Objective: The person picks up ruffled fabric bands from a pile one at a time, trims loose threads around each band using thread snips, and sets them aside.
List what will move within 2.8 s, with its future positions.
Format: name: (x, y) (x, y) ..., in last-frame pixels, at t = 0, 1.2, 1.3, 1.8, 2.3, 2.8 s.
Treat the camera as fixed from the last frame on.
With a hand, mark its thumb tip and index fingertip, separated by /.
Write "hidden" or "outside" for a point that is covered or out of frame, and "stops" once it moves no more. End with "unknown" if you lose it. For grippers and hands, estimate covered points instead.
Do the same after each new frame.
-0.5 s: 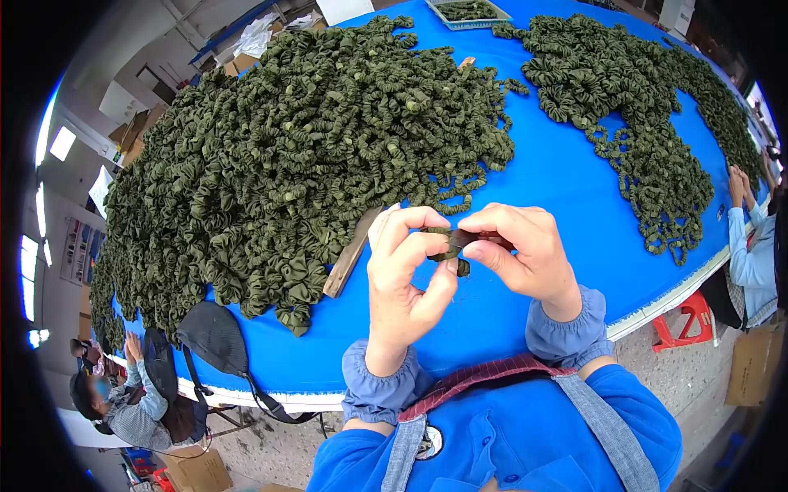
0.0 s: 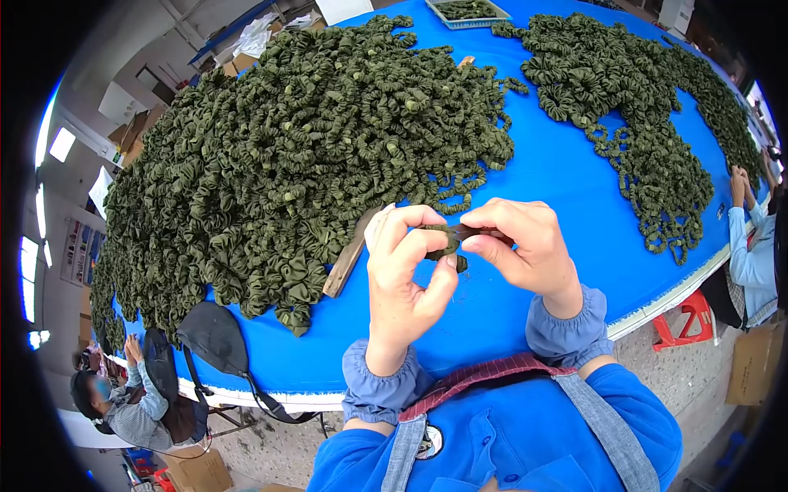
green ruffled fabric band: (445, 246) (595, 206) (628, 208) hidden hidden hidden
dark thread snips: (478, 232) (624, 205) (652, 208) (669, 205) (618, 239) (581, 215)
left hand: (453, 264)/(450, 251) (365, 253)/(361, 236) (332, 263)/(329, 246) (301, 207)/(299, 196) (333, 142)/(328, 138) (372, 215)/(365, 200)
right hand: (466, 245)/(469, 226) (612, 206)/(607, 198) (643, 205)/(640, 202) (647, 185)/(653, 187) (612, 232)/(613, 229) (563, 208)/(559, 202)

